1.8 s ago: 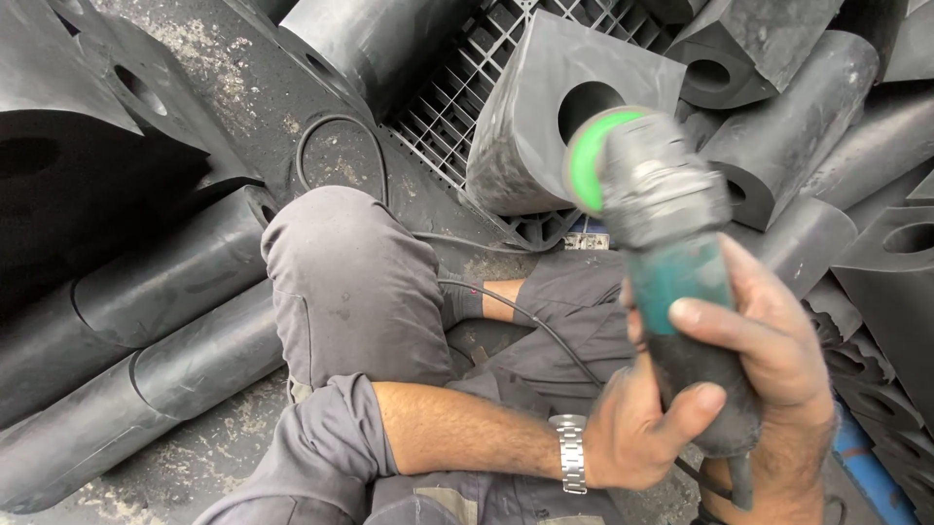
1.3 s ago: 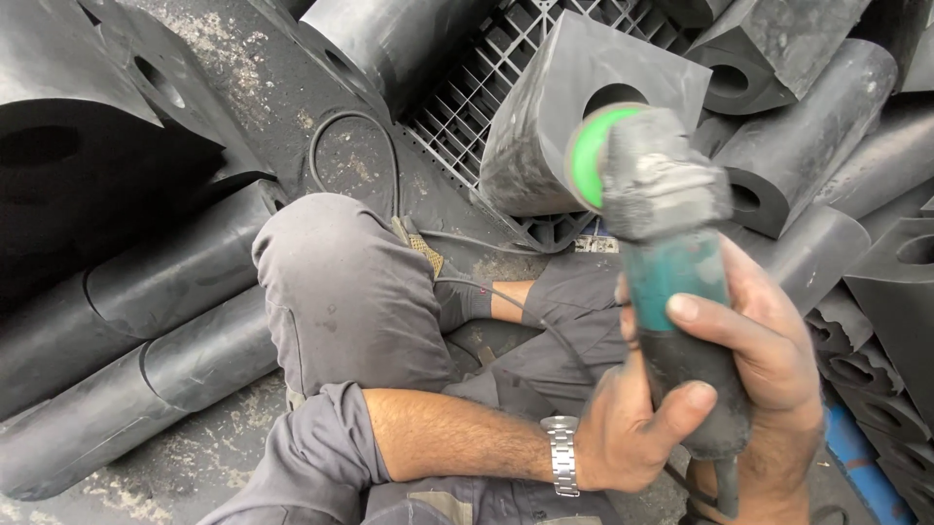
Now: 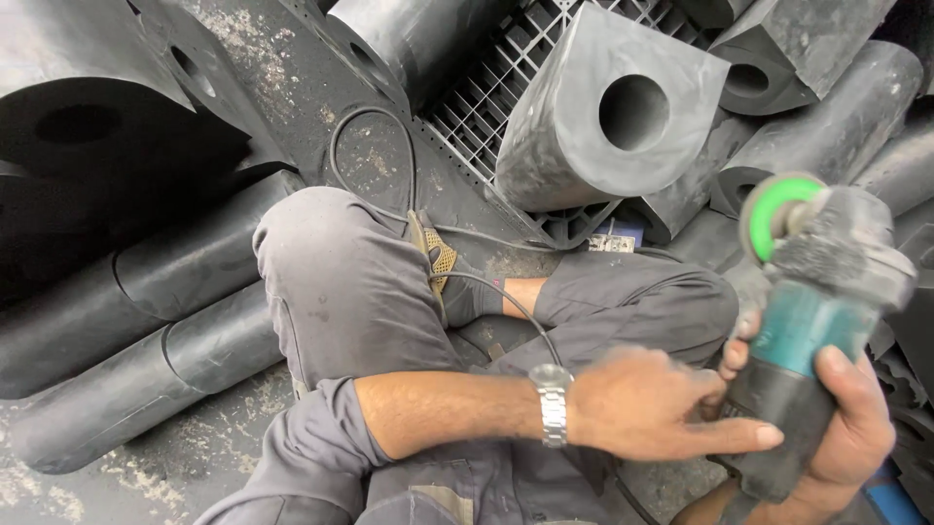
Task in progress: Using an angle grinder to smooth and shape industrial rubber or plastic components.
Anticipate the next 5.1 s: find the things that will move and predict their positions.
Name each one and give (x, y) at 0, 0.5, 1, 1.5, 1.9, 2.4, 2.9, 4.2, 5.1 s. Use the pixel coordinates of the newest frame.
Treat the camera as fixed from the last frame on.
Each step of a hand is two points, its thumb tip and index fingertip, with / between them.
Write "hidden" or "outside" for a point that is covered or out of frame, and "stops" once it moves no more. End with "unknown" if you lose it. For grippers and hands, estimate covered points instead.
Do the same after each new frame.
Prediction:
teal angle grinder with green disc: (810, 328) (798, 352) (777, 278) (702, 253) (715, 281) (705, 267) (708, 254) (833, 328) (767, 313)
D-shaped rubber block with bore: (606, 114) (625, 106) (637, 76) stops
left hand: (756, 437)/(707, 388) (642, 192)/(628, 133) (702, 307)/(654, 286) (686, 376)/(670, 349) (686, 403)/(661, 378) (677, 392)/(663, 364) (674, 383)/(650, 367) (718, 208)/(726, 117) outside
right hand: (821, 360)/(769, 317) (822, 379)/(774, 332) (797, 296)/(747, 264) (718, 260)/(683, 225) (724, 283)/(686, 247) (714, 274)/(679, 241) (713, 258)/(676, 227) (848, 352)/(806, 312) (786, 336)/(755, 294)

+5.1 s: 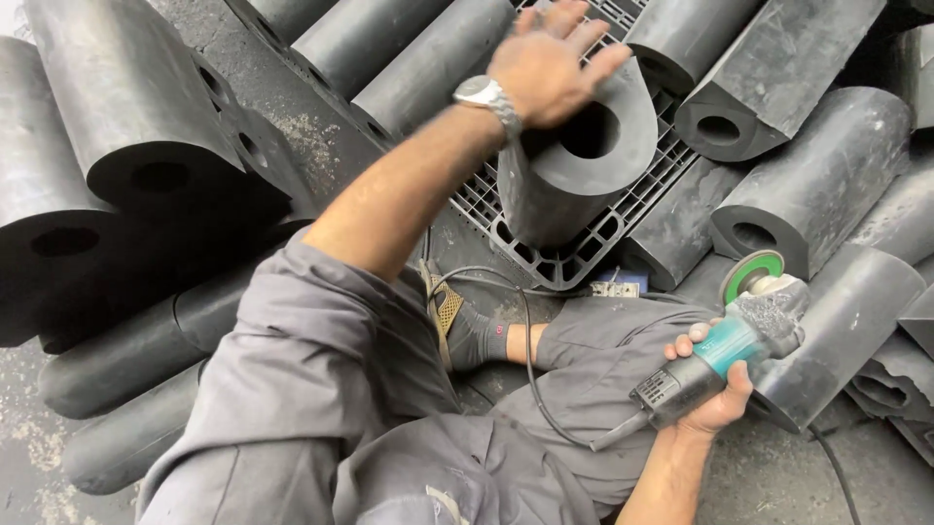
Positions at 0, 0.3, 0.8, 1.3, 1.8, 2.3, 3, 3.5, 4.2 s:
teal angle grinder with green disc: (725, 347) (726, 343) (719, 342) (719, 348) (713, 339) (707, 340) (705, 345) (698, 335) (693, 330)
D-shaped rubber block with bore: (576, 153) (576, 153) (576, 153) (576, 153) (576, 153) (599, 147) (538, 185) (534, 175) (567, 95)
left hand: (623, 54)/(589, 14) (685, 204)/(700, 137) (561, 40)/(541, 23) (732, 290)/(734, 242) (539, 89)/(520, 41) (656, 182)/(623, 134) (444, 187)/(464, 204) (457, 186)/(465, 188) (540, 137)/(524, 158)
right hand: (743, 367)/(715, 331) (737, 366)/(713, 327) (730, 362)/(706, 326) (733, 365)/(706, 324) (728, 361)/(701, 321) (722, 359)/(696, 321) (718, 357)/(690, 323) (710, 353)/(686, 320) (702, 349)/(679, 316)

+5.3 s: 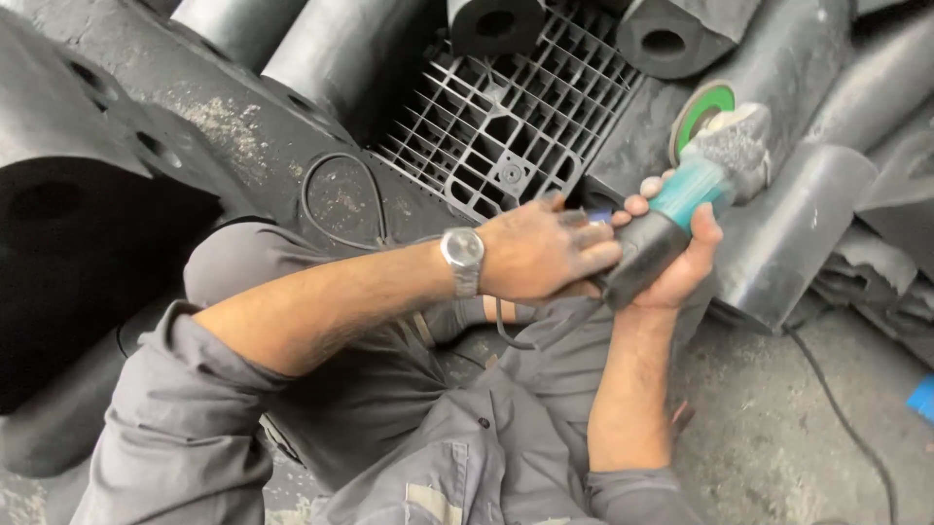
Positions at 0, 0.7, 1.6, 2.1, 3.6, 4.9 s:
teal angle grinder with green disc: (689, 197) outside (662, 360) (727, 414) hidden hidden
left hand: (592, 302)/(602, 252) (898, 300)/(829, 320) (665, 331)/(656, 310) (517, 269)/(501, 250) (478, 203)/(488, 186) (216, 124)/(227, 153)
right hand: (709, 209)/(671, 176) outside (669, 339)/(646, 330) (707, 391)/(708, 422) (225, 92)/(243, 29) (339, 14)/(362, 43)

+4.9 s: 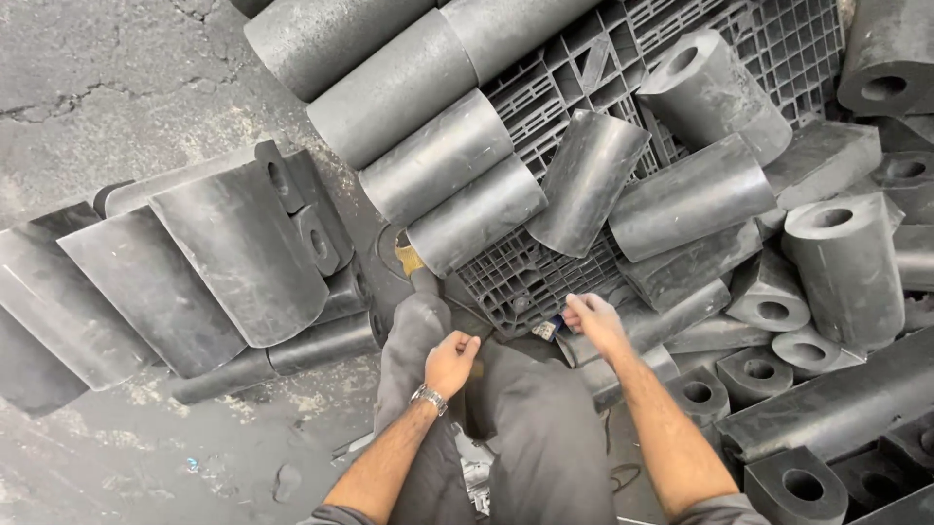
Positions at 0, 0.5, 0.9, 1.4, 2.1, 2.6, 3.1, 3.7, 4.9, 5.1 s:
D-shaped rubber block with bore: (587, 182) (562, 172) (557, 161) (561, 95) (535, 78) (551, 61) (632, 14) stops
D-shaped rubber block with bore: (715, 95) (715, 95) (715, 95) (715, 95) (715, 95) (715, 95) (655, 109) (685, 145) (661, 126) (656, 130)
left hand: (478, 343)/(471, 350) (539, 273)/(539, 280) (541, 214)/(537, 222) (562, 156)/(542, 149) (554, 126)/(547, 117) (515, 143)/(502, 107) (509, 141)/(505, 93) (513, 136)/(516, 87) (516, 201)/(503, 202) (514, 199)/(499, 199)
right hand: (571, 301)/(568, 311) (584, 160)/(600, 146) (575, 133)/(589, 126) (596, 55)/(603, 67) (584, 45)/(577, 53) (578, 74)/(583, 74) (595, 126)/(599, 121) (657, 189)/(658, 179) (628, 162)/(648, 161) (614, 191)/(613, 207)

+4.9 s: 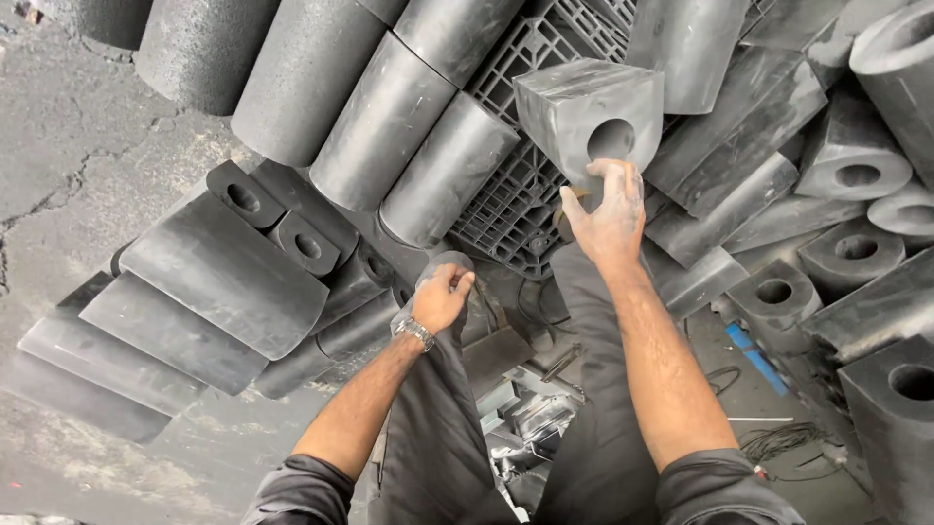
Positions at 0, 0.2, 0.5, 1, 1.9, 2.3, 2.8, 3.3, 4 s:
D-shaped rubber block with bore: (591, 117) (596, 115) (596, 115) (595, 101) (605, 96) (562, 46) (554, 40) (545, 72) (563, 106)
D-shaped rubber block with bore: (725, 207) (725, 207) (725, 207) (725, 207) (725, 207) (725, 207) (726, 186) (738, 257) (622, 250)
left hand: (471, 276)/(463, 277) (467, 275)/(457, 277) (510, 245)/(501, 242) (597, 174)/(614, 124) (603, 193)/(609, 130) (571, 143)/(571, 74) (559, 135)/(561, 66) (562, 149)/(563, 84) (562, 155)/(562, 98)
right hand: (564, 191)/(592, 175) (588, 206)/(597, 226) (580, 243)/(574, 253) (557, 256)/(548, 254) (571, 290)/(564, 289) (652, 211)/(617, 216) (681, 219)/(648, 206) (707, 279)/(691, 280) (576, 278)/(608, 278)

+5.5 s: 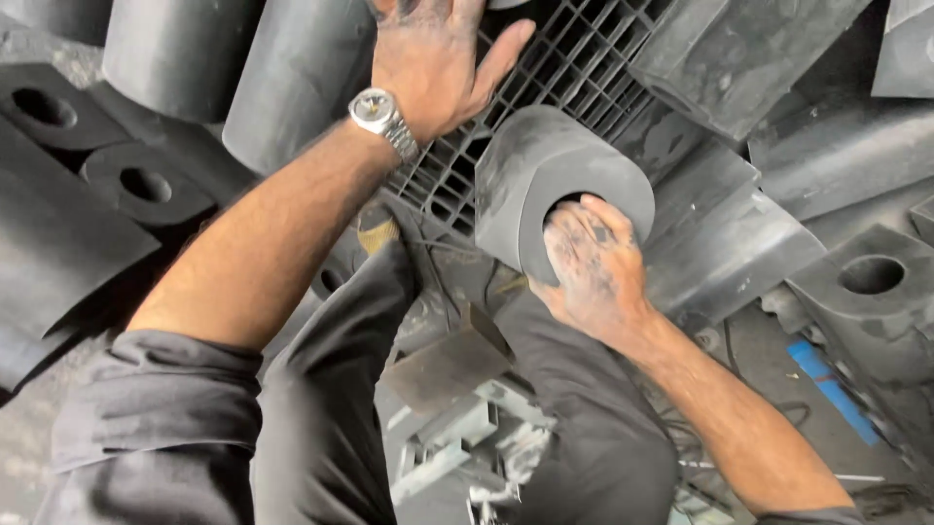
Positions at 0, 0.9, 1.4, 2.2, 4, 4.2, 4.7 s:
teal angle grinder with green disc: (709, 295) (709, 295) (709, 295) (715, 283) hidden (767, 414) (793, 304)
D-shaped rubber block with bore: (562, 187) (611, 290) (626, 309) (604, 256) (509, 218) stops
right hand: (536, 280)/(549, 230) (556, 294)/(598, 244) (796, 408)/(838, 408) (699, 317)/(696, 321) unknown

